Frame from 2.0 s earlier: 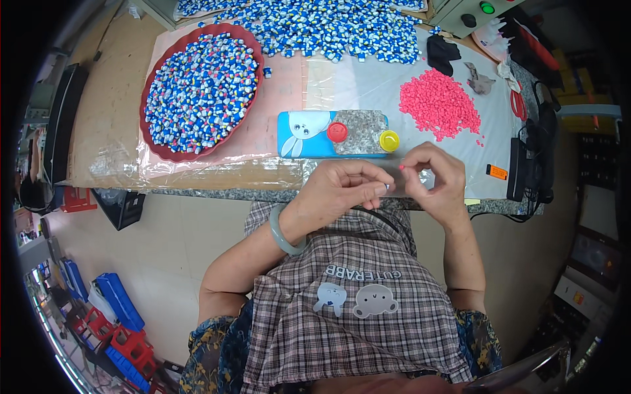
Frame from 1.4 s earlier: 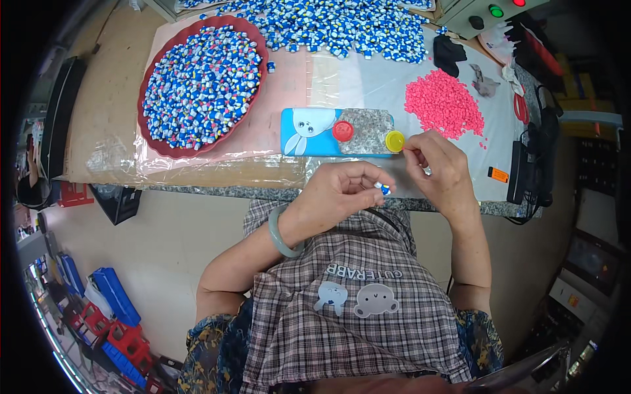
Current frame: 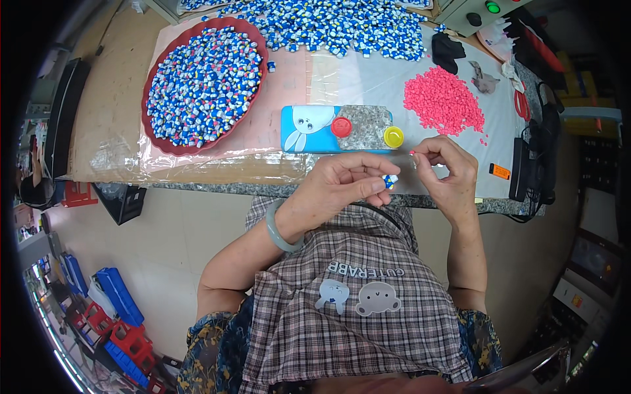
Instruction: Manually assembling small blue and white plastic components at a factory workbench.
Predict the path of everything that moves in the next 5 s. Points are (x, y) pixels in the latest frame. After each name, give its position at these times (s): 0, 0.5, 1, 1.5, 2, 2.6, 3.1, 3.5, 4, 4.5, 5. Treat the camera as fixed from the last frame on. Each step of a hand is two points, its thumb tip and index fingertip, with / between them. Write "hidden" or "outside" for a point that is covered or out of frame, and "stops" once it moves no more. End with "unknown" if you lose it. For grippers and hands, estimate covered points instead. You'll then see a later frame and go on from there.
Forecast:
small blue and white plastic component: (389, 181) (387, 175) (386, 177) (386, 175) (384, 176) (386, 174) (384, 177) (386, 178) (250, 90) hidden hidden
tiny pink plastic insert: (412, 154) (397, 177) (394, 177) (391, 178) (388, 178) (392, 176) hidden hidden hidden hidden hidden
left hand: (382, 183)/(393, 171) (383, 182)/(389, 167) (381, 184)/(388, 167) (381, 184)/(386, 165) (379, 183)/(385, 165) (379, 180)/(385, 165) (380, 183)/(383, 168) (381, 182)/(387, 171) (247, 100)/(245, 85) (316, 62)/(323, 49) (366, 57)/(368, 55)
right hand: (419, 154)/(420, 149) (407, 178)/(407, 173) (401, 179)/(401, 174) (400, 176)/(401, 174) (395, 176)/(398, 172) (397, 178)/(400, 171) (393, 176)/(396, 174) (391, 179)/(399, 173) (438, 141)/(439, 135) (427, 128)/(431, 126) (424, 128)/(427, 124)

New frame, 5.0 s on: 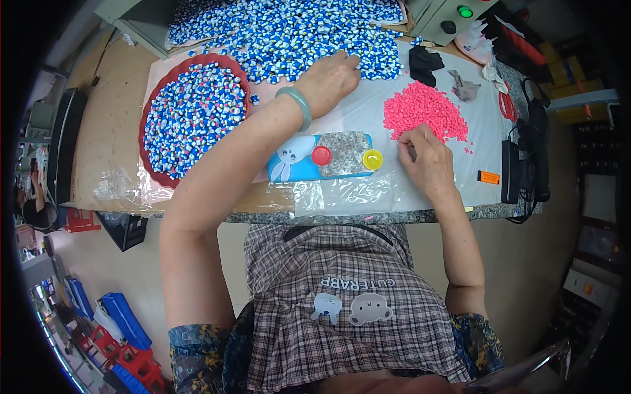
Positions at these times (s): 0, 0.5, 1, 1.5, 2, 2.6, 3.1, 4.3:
small blue and white plastic component: hidden (345, 77) (359, 200) (361, 203) (364, 206) (359, 203) stops
tiny pink plastic insert: hidden hidden (399, 179) (386, 210) (381, 211) (378, 206) (381, 205) (389, 174)
left hand: (344, 82)/(346, 79) (342, 84)/(348, 78) (358, 205)/(368, 199) (378, 212)/(385, 199) (372, 215)/(372, 208) (375, 209)/(374, 205) (373, 207)/(377, 205) (366, 206)/(376, 194)
right hand: (407, 145)/(409, 141) (407, 152)/(410, 149) (402, 180)/(405, 177) (389, 209)/(392, 188) (384, 206)/(389, 189) (382, 209)/(383, 201) (383, 205)/(387, 200) (394, 176)/(396, 171)

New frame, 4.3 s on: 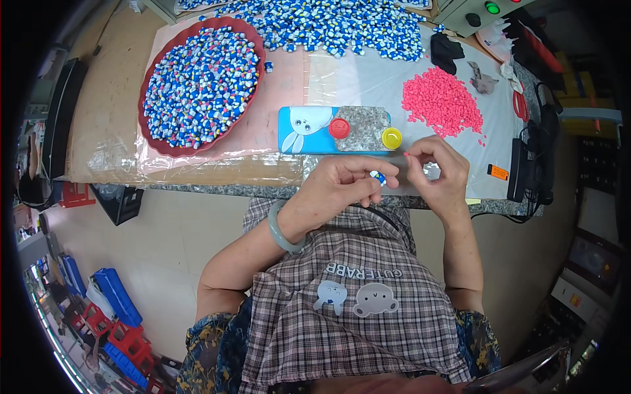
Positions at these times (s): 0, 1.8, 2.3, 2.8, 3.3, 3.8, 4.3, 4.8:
small blue and white plastic component: (379, 177) (379, 178) (379, 178) (383, 186) (343, 149) hidden hidden hidden
tiny pink plastic insert: (406, 155) (387, 181) (384, 178) hidden hidden hidden hidden hidden
left hand: (382, 185)/(393, 174) (378, 187)/(380, 172) (378, 186)/(378, 170) (377, 190)/(382, 176) (332, 153)/(341, 141) (260, 67)/(267, 52) (339, 57)/(344, 57) (330, 62)/(335, 58)
right hand: (411, 157)/(414, 153) (393, 184)/(394, 178) (394, 181)/(393, 176) (392, 184)/(396, 181) (428, 155)/(430, 151) (445, 138)/(447, 136) (437, 142)/(438, 142) (418, 159)/(418, 156)

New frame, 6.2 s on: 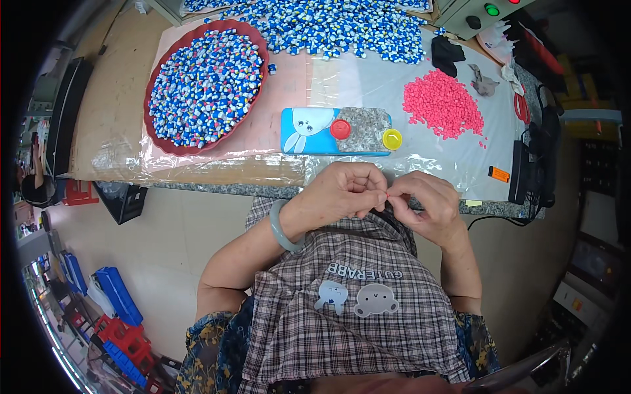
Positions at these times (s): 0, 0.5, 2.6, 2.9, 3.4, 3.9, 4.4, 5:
small blue and white plastic component: hidden (379, 192) (380, 176) (338, 139) hidden hidden hidden hidden
tiny pink plastic insert: (387, 195) (403, 146) hidden hidden hidden hidden hidden hidden
tiny pink plastic insert: hidden hidden hidden hidden hidden hidden (414, 164) (393, 180)
left hand: (382, 199)/(383, 197) (376, 191)/(387, 188) (372, 177)/(375, 165) (331, 145)/(332, 130) (282, 73)/(287, 57) (358, 59)/(362, 58) (354, 63)/(360, 59) (386, 183)/(388, 174)
right hand: (394, 193)/(396, 190) (410, 147)/(414, 144) (388, 188)/(390, 168) (418, 162)/(416, 145) (442, 136)/(446, 133) (435, 144)/(436, 143) (417, 163)/(415, 157) (399, 179)/(402, 168)

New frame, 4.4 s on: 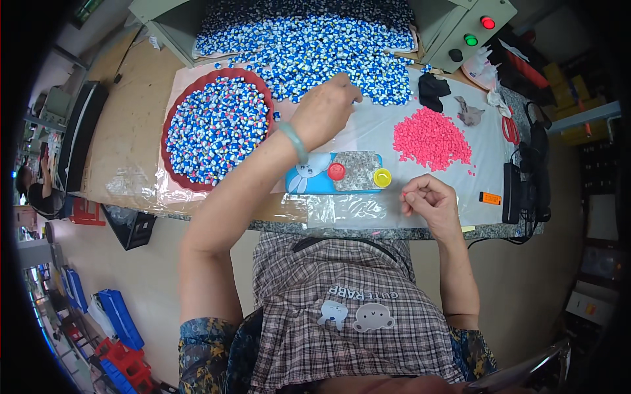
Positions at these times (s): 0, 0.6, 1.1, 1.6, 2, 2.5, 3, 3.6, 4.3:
tiny pink plastic insert: (404, 195) (384, 210) (383, 213) (397, 194) (393, 177) hidden hidden hidden (395, 198)
left hand: (347, 107)/(353, 102) (378, 213)/(379, 206) (378, 216)/(377, 217) (372, 207)/(373, 201) (363, 211)/(374, 203) (366, 213)/(373, 204) (369, 216)/(378, 208) (371, 217)/(378, 206) (368, 206)/(372, 192)
right hand: (407, 193)/(405, 189) (390, 209)/(393, 199) (388, 216)/(388, 211) (400, 194)/(402, 190) (400, 179)/(401, 175) (403, 178)/(402, 172) (405, 179)/(400, 172) (403, 180)/(402, 174) (399, 201)/(399, 198)

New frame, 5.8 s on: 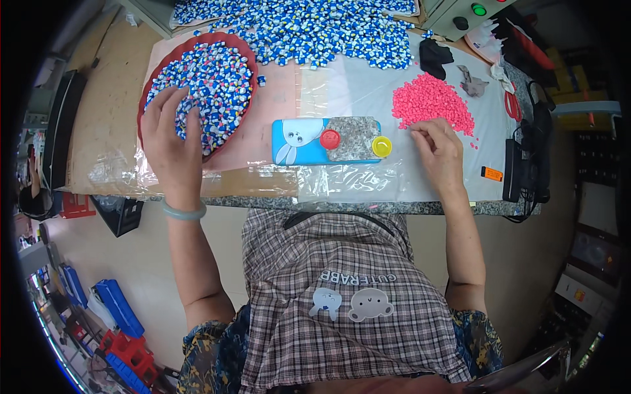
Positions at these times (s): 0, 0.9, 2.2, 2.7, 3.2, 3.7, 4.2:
small blue and white plastic component: hidden hidden (350, 150) (370, 202) (370, 207) (368, 205) hidden
tiny pink plastic insert: hidden hidden (399, 171) (391, 181) (381, 192) (386, 188) (394, 151)
left hand: (191, 107)/(186, 92) (321, 71)/(329, 62) (355, 136)/(363, 129) (377, 186)/(380, 184) (378, 192)/(378, 191) (374, 192)/(378, 190) (355, 268)/(358, 262)
right hand: (417, 132)/(418, 127) (417, 138)/(416, 133) (402, 175)/(408, 161) (390, 197)/(388, 180) (387, 192)/(389, 186) (396, 187)/(396, 183) (404, 153)/(404, 148)

